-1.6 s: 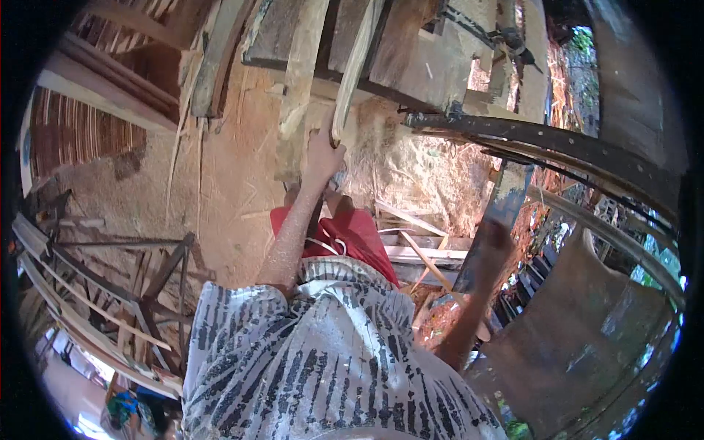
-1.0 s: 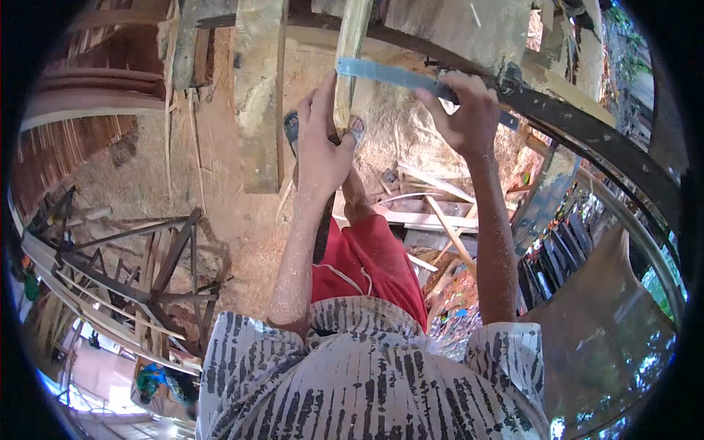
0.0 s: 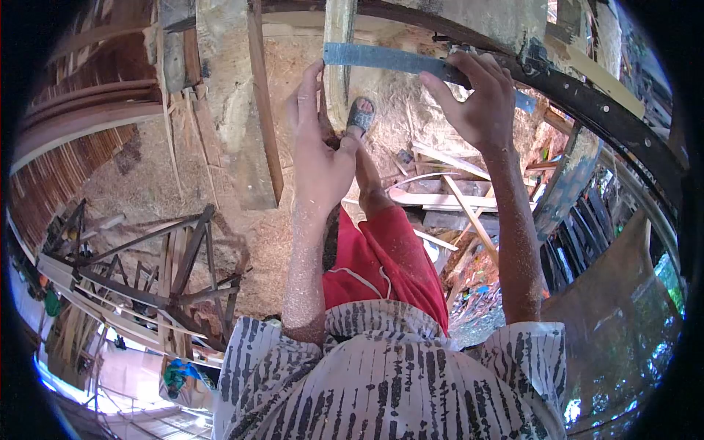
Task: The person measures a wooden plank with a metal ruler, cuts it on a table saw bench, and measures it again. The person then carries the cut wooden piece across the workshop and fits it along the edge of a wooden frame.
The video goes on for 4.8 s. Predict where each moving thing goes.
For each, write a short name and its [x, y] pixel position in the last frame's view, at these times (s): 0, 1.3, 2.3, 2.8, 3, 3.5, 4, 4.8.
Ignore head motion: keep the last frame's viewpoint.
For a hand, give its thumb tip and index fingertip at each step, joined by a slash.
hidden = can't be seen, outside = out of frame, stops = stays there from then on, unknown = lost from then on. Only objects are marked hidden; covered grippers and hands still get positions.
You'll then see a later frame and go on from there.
long pale wooden plank: [340, 29] [332, 60] [328, 85] [332, 96] [332, 97] [331, 96] [332, 96] [334, 91]
metal ruler: [431, 67] [452, 37] [417, 65] stops
left hand: [343, 135]/[316, 65] [329, 133]/[312, 92] [283, 87]/[336, 74] [301, 67]/[342, 67] stops
right hand: [422, 80]/[449, 67] [455, 62]/[455, 68] [417, 80]/[429, 56] [414, 80]/[426, 57] [418, 76]/[426, 53] [419, 76]/[424, 51] [418, 76]/[423, 49] [421, 75]/[430, 50]

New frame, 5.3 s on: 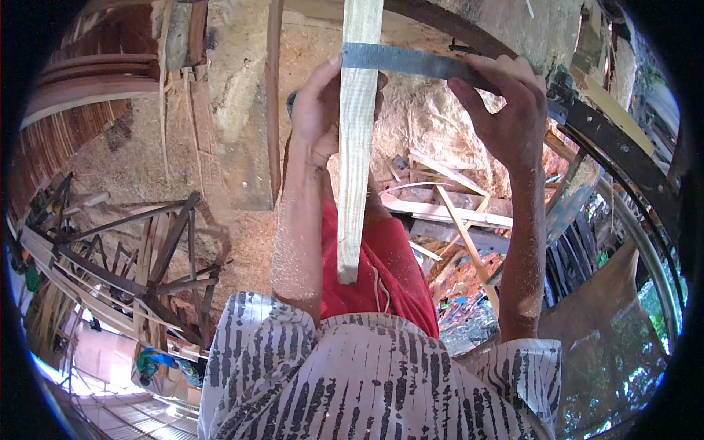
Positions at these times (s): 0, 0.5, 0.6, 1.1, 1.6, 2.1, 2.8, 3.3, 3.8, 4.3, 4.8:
long pale wooden plank: [359, 86] [358, 86] [358, 83] [361, 13] outside outside outside outside outside outside [402, 151]
metal ruler: [453, 68] [456, 70] [457, 69] [489, 157] hidden hidden hidden hidden hidden hidden hidden
left hand: [328, 55]/[372, 62] [327, 56]/[372, 63] [327, 56]/[372, 63] [384, 93]/[366, 72] [370, 99]/[340, 58] [368, 109]/[339, 71] [373, 126]/[345, 97] [362, 130]/[340, 97] [365, 129]/[366, 111] [374, 100]/[378, 94] [426, 160]/[435, 149]
right hand: [449, 85]/[465, 64] [452, 84]/[467, 62] [452, 84]/[466, 62] [485, 167]/[493, 152] unknown

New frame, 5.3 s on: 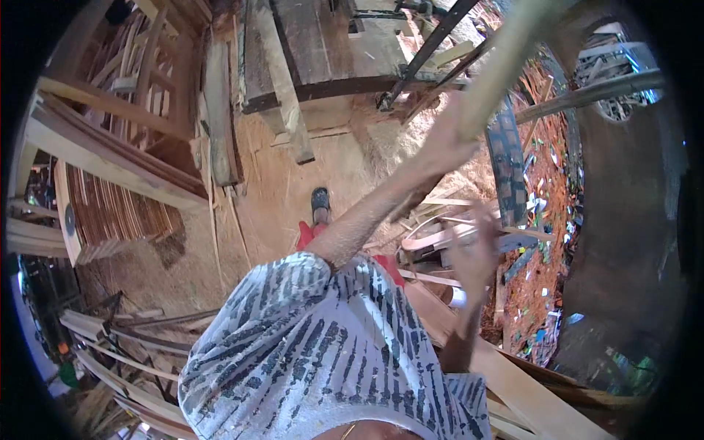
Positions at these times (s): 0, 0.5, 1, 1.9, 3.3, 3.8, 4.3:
long pale wooden plank: [475, 110] [458, 186] [371, 129] [360, 115] [357, 100] [353, 79] [351, 67]
left hand: [474, 146]/[463, 104] [471, 209]/[486, 200] [364, 120]/[372, 103] [355, 88]/[345, 81] [359, 93]/[340, 74] [356, 72]/[338, 55] [355, 81]/[339, 61]
right hand: [451, 236]/[474, 212] [551, 349]/[572, 331] [405, 253]/[415, 267] [383, 226]/[397, 224] [387, 206]/[383, 218] [381, 181]/[379, 195] [377, 156]/[376, 171]

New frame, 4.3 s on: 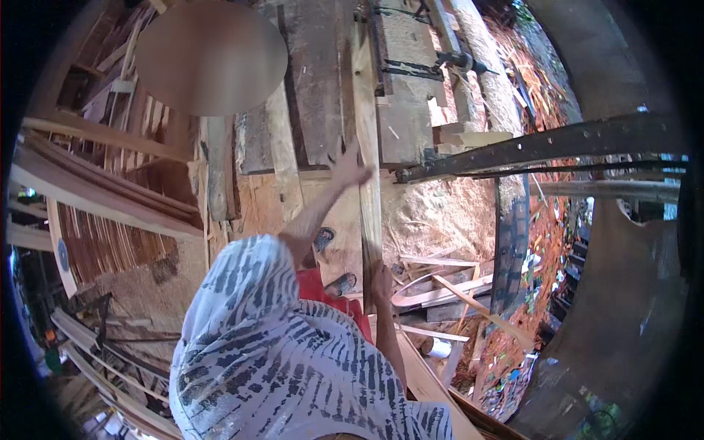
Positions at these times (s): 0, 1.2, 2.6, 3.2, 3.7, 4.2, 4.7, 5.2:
long pale wooden plank: [368, 148] [366, 115] [358, 88] [357, 75] [356, 54] [359, 61] [354, 43] [358, 21]
left hand: [371, 167]/[356, 137] [368, 153]/[353, 122] [313, 132]/[279, 110] [283, 139]/[254, 115] [361, 120]/[353, 107] [361, 114]/[355, 98] [340, 119]/[329, 99] [242, 189]/[231, 174]
right hand: [380, 259]/[377, 268] [383, 190]/[381, 197] [361, 193]/[376, 170] [359, 159]/[376, 139] [362, 134]/[374, 112] [370, 143]/[370, 126] [355, 124]/[367, 109] [367, 92]/[397, 80]

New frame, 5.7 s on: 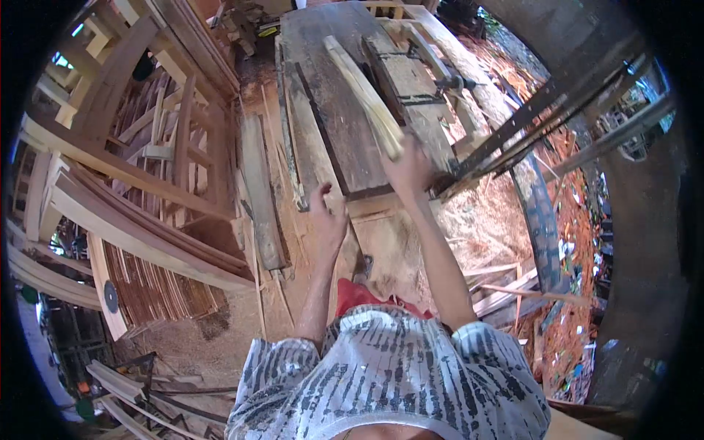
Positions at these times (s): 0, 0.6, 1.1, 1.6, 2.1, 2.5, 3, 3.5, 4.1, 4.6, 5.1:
long pale wooden plank: [366, 97] [573, 270] [472, 224] [421, 227] [415, 207] [410, 192] [405, 163] [400, 153] [404, 159] [429, 254] [458, 374]
left hand: [344, 200]/[329, 185] [561, 280]/[565, 259] [482, 218]/[477, 214] [419, 213]/[400, 196] [416, 197]/[397, 181] [413, 187]/[394, 171] [403, 150]/[384, 137] [406, 171]/[389, 153] [409, 203]/[397, 202] [420, 259]/[415, 260] [453, 329]/[452, 339]
right hand: [388, 155]/[404, 141] [625, 355]/[635, 348] [479, 345]/[487, 339] [441, 322]/[445, 330] [437, 302]/[439, 312] [435, 291]/[437, 303] [427, 248]/[430, 263] [420, 225]/[425, 238] [419, 207]/[426, 222] [445, 349]/[448, 352] outside

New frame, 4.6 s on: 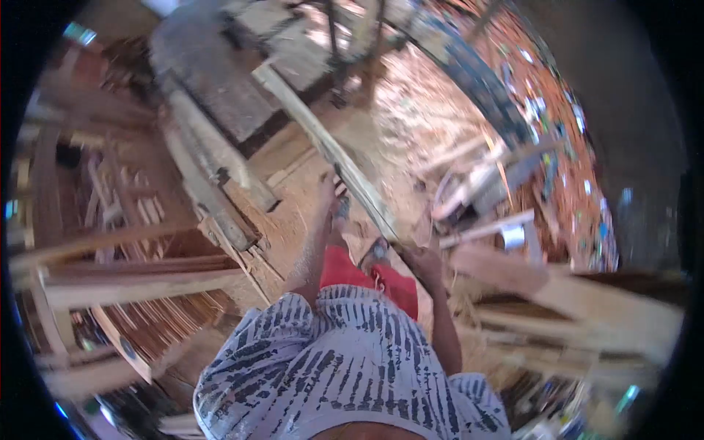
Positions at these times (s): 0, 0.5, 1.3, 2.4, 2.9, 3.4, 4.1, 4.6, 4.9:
long pale wooden plank: [336, 157] [446, 274] [418, 299] [525, 357] [533, 392] [531, 407] [535, 414] stops
thin dark wooden offcut strip: hidden [426, 283] [437, 158] hidden hidden hidden hidden hidden hidden
left hand: [333, 167]/[336, 171] [417, 226]/[423, 237] [428, 227]/[423, 238] [536, 367]/[528, 375] [547, 387]/[538, 393] [580, 364]/[584, 360] [622, 347]/[628, 343] [611, 354]/[615, 349] [611, 341]/[614, 339]
right hand: [400, 251]/[413, 254] [463, 363]/[471, 373] [396, 372]/[393, 376] [420, 397]/[417, 392] [481, 415]/[473, 416] [517, 417]/[510, 415] [524, 412]/[521, 412] stops

